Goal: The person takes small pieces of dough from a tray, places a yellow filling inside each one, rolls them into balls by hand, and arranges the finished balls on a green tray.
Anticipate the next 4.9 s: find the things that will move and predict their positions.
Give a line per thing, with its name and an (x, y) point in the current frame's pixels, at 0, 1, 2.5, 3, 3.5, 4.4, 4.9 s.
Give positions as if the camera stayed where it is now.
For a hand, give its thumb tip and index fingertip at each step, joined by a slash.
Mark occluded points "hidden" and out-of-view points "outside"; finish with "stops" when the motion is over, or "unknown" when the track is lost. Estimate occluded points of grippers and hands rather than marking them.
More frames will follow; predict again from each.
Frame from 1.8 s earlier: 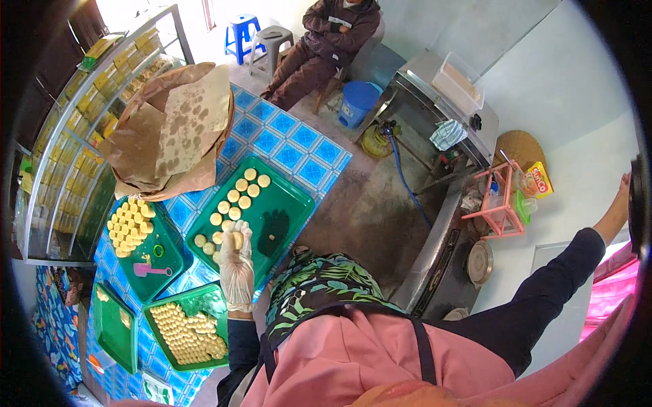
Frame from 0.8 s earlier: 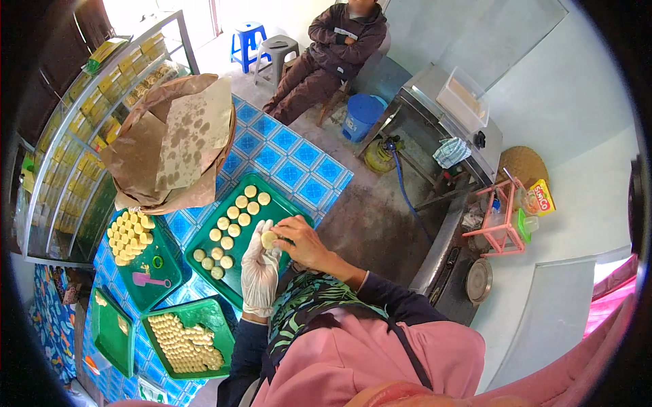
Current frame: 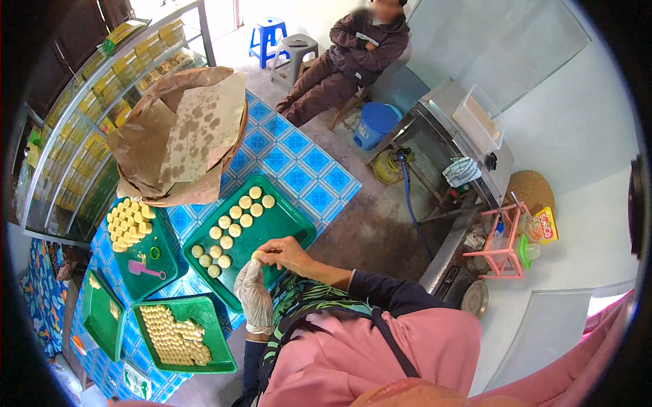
round pale filled pastry: (258, 258) (251, 269) (208, 234) (207, 238) stops
left hand: (252, 266)/(255, 256) (246, 274)/(251, 262) (164, 360)/(172, 347) (168, 350)/(175, 340) (168, 350)/(177, 338) (151, 362)/(160, 331) (149, 334)/(162, 307)
right hand: (258, 256)/(256, 253) (251, 263)/(243, 266) (211, 233)/(211, 229) (210, 236)/(210, 232) (214, 240)/(213, 237) (268, 236)/(269, 229) (279, 255)/(277, 250)

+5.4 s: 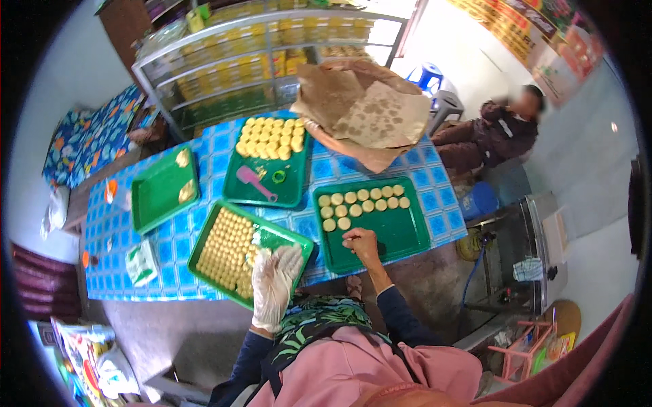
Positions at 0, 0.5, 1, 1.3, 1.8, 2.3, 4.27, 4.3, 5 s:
pale dough piece: hidden hidden hidden (271, 261) (280, 254) (281, 257) hidden hidden (375, 232)
left hand: (260, 251)/(285, 248) (177, 284)/(188, 269) (196, 281)/(208, 270) (213, 269)/(226, 261) (264, 254)/(277, 251) (282, 258)/(281, 246) (369, 249)/(365, 243) (370, 249)/(365, 243) (388, 246)/(375, 227)
right hand: (345, 241)/(345, 237) (296, 266)/(293, 262) (273, 257)/(275, 253) (274, 260)/(272, 254) (289, 245)/(281, 246) (299, 250)/(297, 249) (357, 219)/(342, 213) (356, 220)/(342, 214) (390, 233)/(374, 226)

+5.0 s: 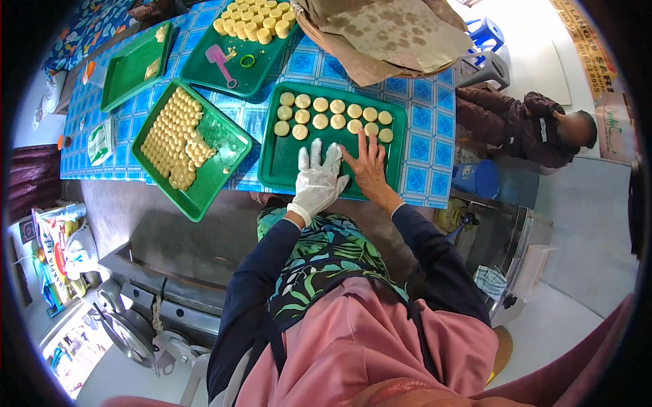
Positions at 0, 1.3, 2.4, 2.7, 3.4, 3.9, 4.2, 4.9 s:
yellow filling disc: hidden hidden hidden hidden hidden hidden (265, 37) (361, 156)
yellow filling disc: hidden hidden hidden hidden hidden hidden (271, 28) (374, 158)
left hand: (346, 177)/(339, 149) (323, 172)/(321, 158) (340, 172)/(336, 147) (340, 178)/(336, 152) (339, 179)/(336, 156) (337, 185)/(336, 171) (333, 183)/(328, 173) (333, 178)/(334, 156)
right hand: (360, 163)/(342, 147) (348, 165)/(329, 154) (361, 163)/(340, 147) (367, 169)/(346, 151) (285, 63)/(281, 53) (269, 43)/(276, 11) (262, 41)/(276, 8) (365, 164)/(387, 136)

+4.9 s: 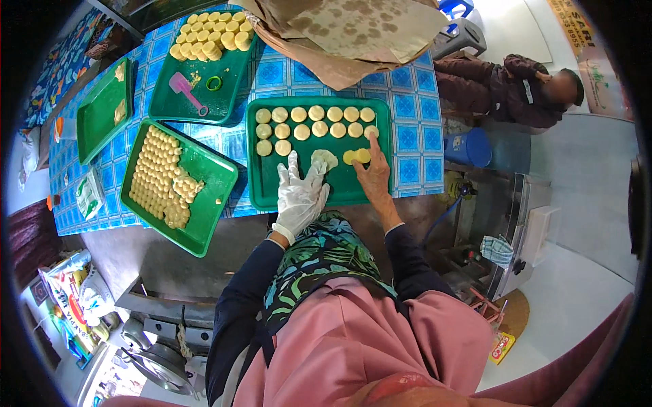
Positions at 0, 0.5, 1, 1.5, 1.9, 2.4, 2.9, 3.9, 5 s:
pale dough piece: (325, 160) (325, 160) (325, 160) (325, 160) (325, 160) (325, 160) (322, 161) (326, 159) (325, 177)
yellow filling disc: (349, 157) (347, 158) (363, 151) (366, 151) (348, 153) (326, 161) (322, 160) (323, 157) (324, 173)
left hand: (326, 186)/(322, 164) (316, 170)/(309, 168) (317, 168)/(311, 173) (318, 162)/(306, 162) (318, 167)/(309, 165) (316, 168)/(310, 166) (309, 158)/(308, 167) (324, 162)/(326, 153) (317, 173)/(318, 155)
right hand: (355, 164)/(372, 133) (348, 159)/(351, 132) (363, 158)/(368, 130) (366, 153)/(370, 129) (351, 156)/(353, 131) (328, 164)/(329, 152) (326, 162)/(324, 156) (338, 152)/(336, 144) (336, 173)/(328, 163)

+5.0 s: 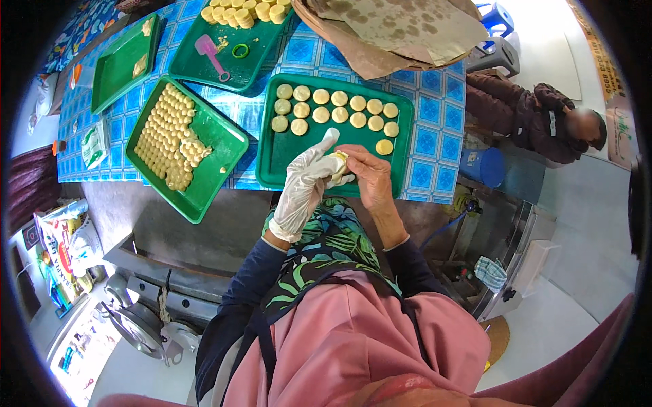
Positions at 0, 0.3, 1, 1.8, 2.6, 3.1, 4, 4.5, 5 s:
pale dough piece: (337, 163) (337, 165) (341, 175) (342, 170) (336, 160) (335, 159) (342, 163) (325, 157) (345, 161)
left hand: (329, 158)/(334, 140) (340, 167)/(343, 150) (334, 162)/(339, 151) (330, 154)/(341, 152) (325, 156)/(328, 146) (333, 163)/(341, 151) (335, 166)/(338, 155) (316, 154)/(321, 134) (339, 163)/(346, 140)
right hand: (349, 162)/(342, 151) (347, 167)/(343, 160) (363, 171)/(343, 158) (360, 141)/(323, 147) (343, 177)/(339, 163) (343, 169)/(344, 161) (340, 168)/(341, 164) (362, 161)/(358, 161) (364, 173)/(361, 170)

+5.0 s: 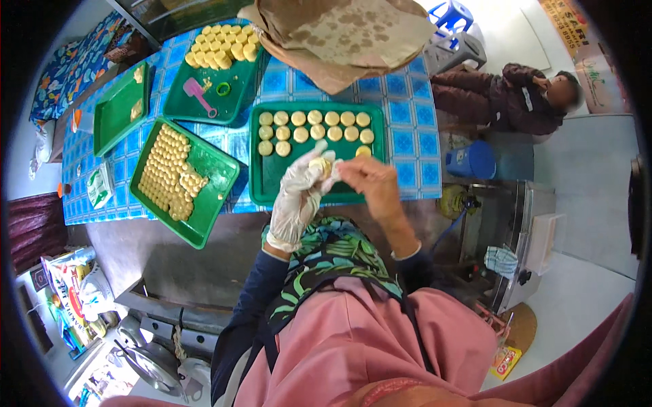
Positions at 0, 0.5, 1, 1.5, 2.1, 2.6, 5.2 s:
pale dough piece: (323, 166) (318, 176) (318, 180) (319, 183) (311, 173) (238, 183) (309, 154)
left hand: (317, 167)/(322, 148) (321, 180)/(324, 163) (322, 185)/(324, 160) (274, 165)/(318, 147) (298, 169)/(308, 151) (227, 182)/(237, 165) (171, 164)/(192, 154)
right hand: (342, 173)/(339, 171) (328, 177)/(329, 175) (330, 189)/(326, 172) (316, 221)/(309, 193) (321, 185)/(319, 158) (270, 166)/(267, 153) (309, 154)/(317, 149)

